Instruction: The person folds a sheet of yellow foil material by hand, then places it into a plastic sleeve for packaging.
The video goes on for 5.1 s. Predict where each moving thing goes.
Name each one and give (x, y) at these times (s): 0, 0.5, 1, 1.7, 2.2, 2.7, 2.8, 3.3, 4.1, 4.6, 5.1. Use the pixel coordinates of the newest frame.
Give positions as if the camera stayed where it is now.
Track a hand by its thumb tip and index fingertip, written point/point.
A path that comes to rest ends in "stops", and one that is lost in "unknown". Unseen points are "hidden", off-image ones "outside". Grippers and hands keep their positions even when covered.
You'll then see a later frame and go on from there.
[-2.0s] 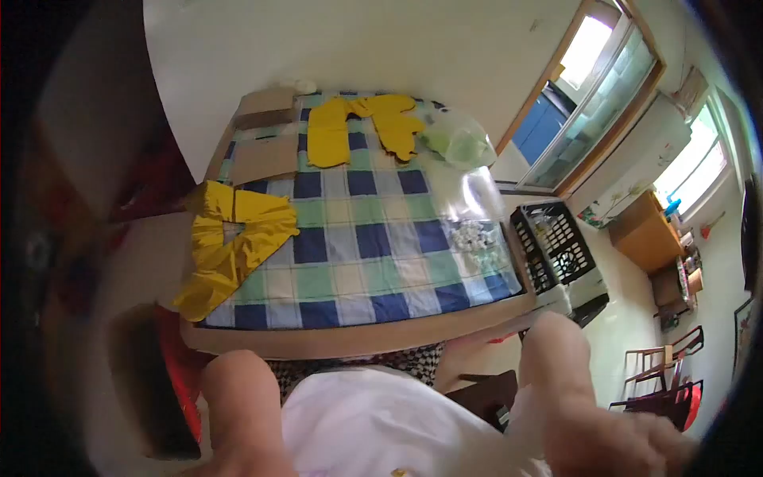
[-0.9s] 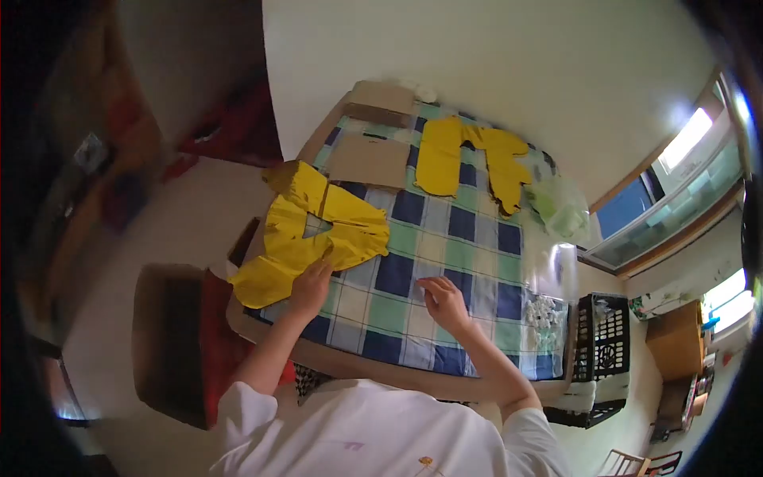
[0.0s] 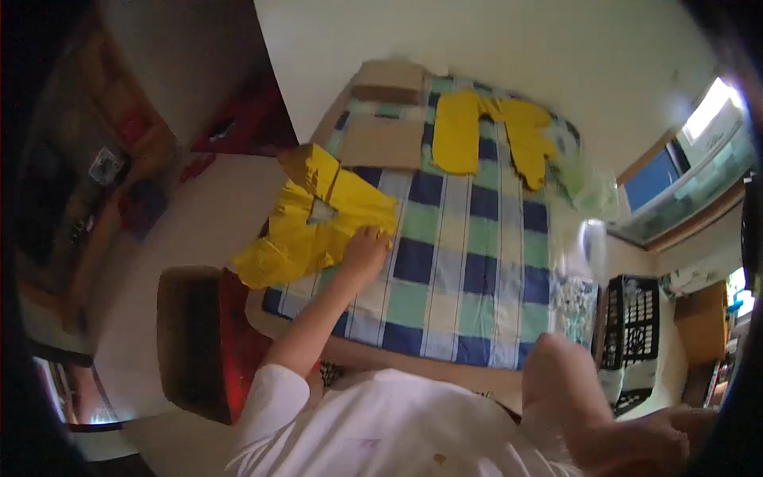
gold foil letter A balloon: (328, 233) (328, 233) (328, 233) (328, 233) (328, 233) (328, 233) (328, 233) (326, 235) (325, 228) (240, 180) (176, 123)
left hand: (381, 248)/(383, 235) (381, 246)/(381, 236) (381, 242)/(380, 236) (381, 248)/(383, 240) (380, 247)/(383, 239) (379, 250)/(381, 240) (381, 248)/(384, 238) (370, 234)/(367, 233) (362, 220)/(355, 220) (195, 133)/(190, 133) (149, 93)/(150, 92)

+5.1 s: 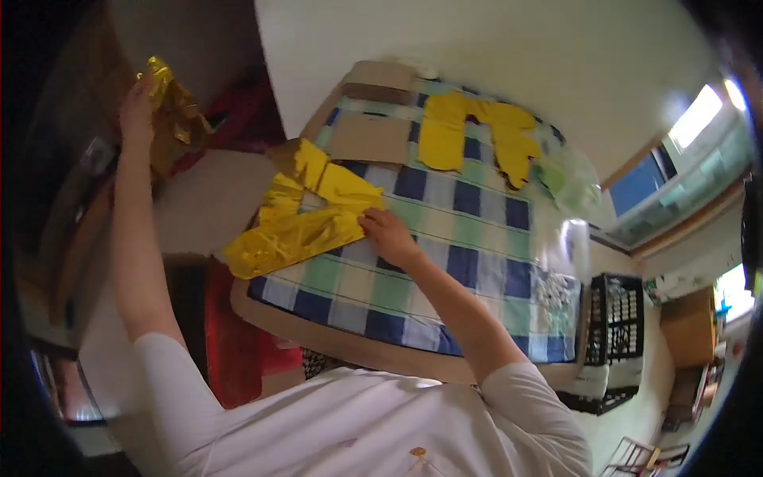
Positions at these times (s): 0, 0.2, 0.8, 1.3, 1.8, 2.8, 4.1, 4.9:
gold foil letter A balloon: (173, 110) (277, 108) (455, 251) (461, 238) (456, 235) stops
gold foil lobed letter balloon: (513, 138) (513, 138) (513, 138) (513, 138) (513, 138) (513, 138) (519, 138) (553, 114)
left hand: (152, 76)/(152, 76) (371, 133)/(375, 112) (432, 345)/(444, 324) (428, 302)/(439, 276) (428, 292)/(435, 271) stops
right hand: (371, 233)/(362, 219) (403, 240)/(398, 221) (504, 269)/(518, 259) (524, 255)/(532, 239) (566, 284)/(563, 279) (546, 281)/(552, 275) (538, 156)/(540, 159) (576, 130)/(578, 131)

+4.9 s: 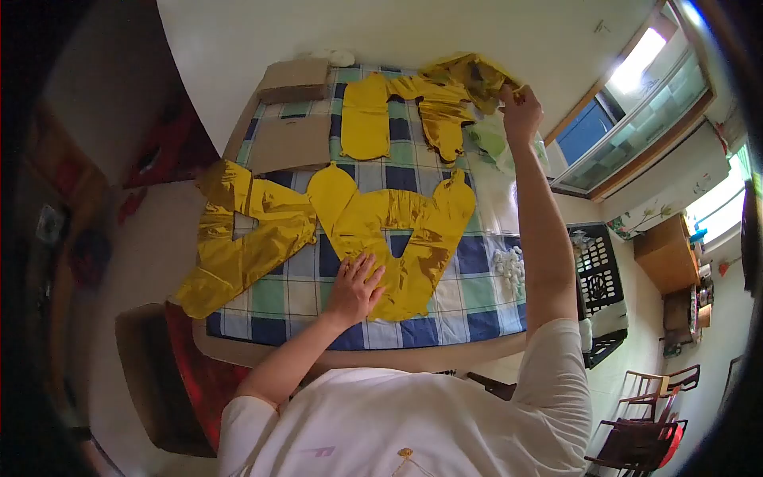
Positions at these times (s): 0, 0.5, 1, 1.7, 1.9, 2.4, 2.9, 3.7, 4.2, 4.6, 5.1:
gold foil letter A balloon: (393, 224) (357, 226) (348, 228) (343, 220) stops
gold foil lobed letter balloon: (477, 78) (421, 212) (414, 235) (405, 219) (403, 235) stops
gold foil long letter balloon: (366, 117) (366, 117) (366, 117) (366, 117) (366, 117) (366, 113) (366, 112) (366, 108) (357, 21) outside (378, 82)
left hand: (380, 291)/(382, 269) (379, 290)/(380, 266) (370, 288)/(378, 269) (357, 161)/(360, 156) (359, 158)/(357, 156) (353, 128)/(353, 126) (356, 153)/(354, 155) (363, 131)/(362, 129) outside outside (378, 0)/outside
right hand: (505, 90)/(508, 91) (408, 284)/(410, 272) (407, 266)/(407, 243) (404, 240)/(404, 218) (395, 190)/(396, 170) (374, 173)/(374, 155) (378, 170)/(378, 150) (372, 165)/(368, 146) (369, 173)/(368, 157) (381, 154)/(382, 132) (403, 137)/(400, 133)

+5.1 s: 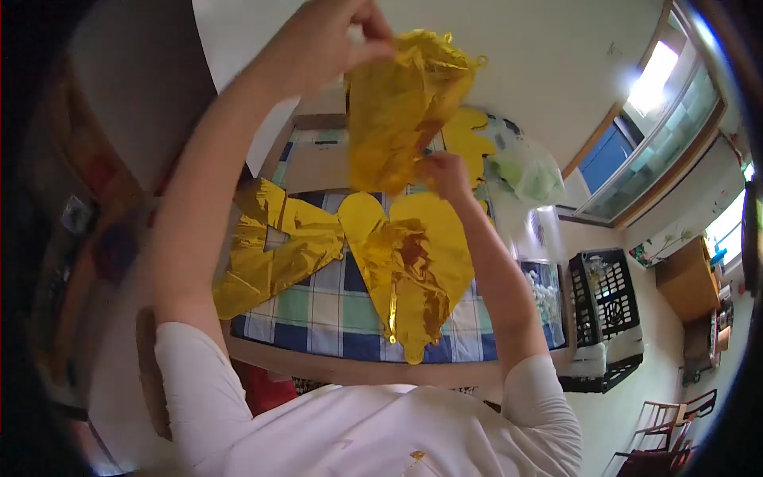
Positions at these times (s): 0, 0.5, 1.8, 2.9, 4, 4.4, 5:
gold foil long letter balloon: (403, 113) (424, 258) stops
left hand: (395, 49)/(401, 33) (405, 341)/(420, 334) (402, 287)/(404, 265) (422, 314)/(428, 289) (417, 307)/(417, 287) stops
right hand: (426, 165)/(424, 162) (464, 240)/(464, 215) (462, 276)/(460, 257) (466, 275)/(464, 260) (456, 278)/(457, 258) (451, 270)/(464, 252) (446, 281)/(442, 264)

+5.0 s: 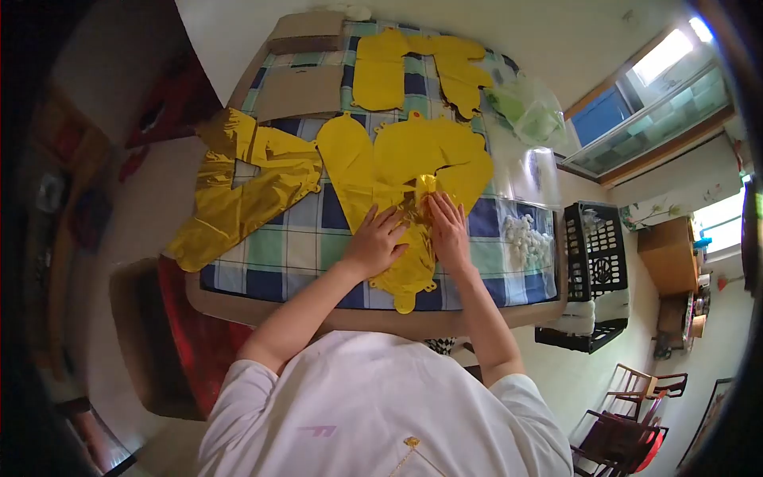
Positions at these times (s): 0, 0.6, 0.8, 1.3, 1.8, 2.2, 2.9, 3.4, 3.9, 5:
right hand: (438, 219)/(434, 199) (443, 217)/(439, 201) (436, 220)/(432, 203) (436, 223)/(435, 210) (471, 146)/(481, 150) (457, 153)/(456, 146) (444, 171)/(437, 161) (458, 140)/(469, 128) (436, 174)/(430, 156) (444, 184)/(441, 169)

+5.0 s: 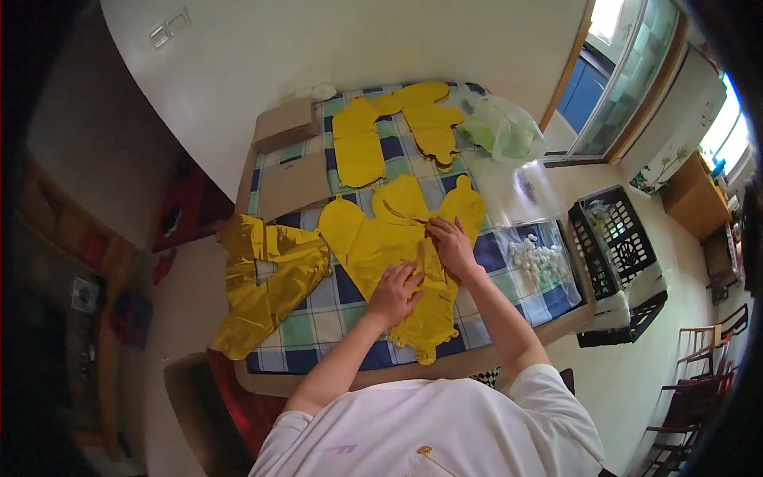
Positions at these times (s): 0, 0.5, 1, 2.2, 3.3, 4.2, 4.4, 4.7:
gold foil letter A balloon: (355, 248) (362, 245) (369, 245) (376, 245) (377, 249) (369, 248) (369, 245) (371, 240)
gold foil long letter balloon: (411, 253) (412, 250) (414, 247) (413, 260) stops
left hand: (421, 293)/(422, 275) (416, 286)/(418, 268) (416, 285)/(418, 267) (415, 285)/(417, 270) (415, 285)/(416, 270) (409, 255)/(410, 246) (427, 236)/(434, 226) (424, 229)/(431, 214)
right hand: (439, 235)/(433, 223) (461, 237)/(459, 229) (468, 235)/(482, 218) (455, 233)/(453, 217) (448, 234)/(444, 216) (434, 249)/(426, 232) stops

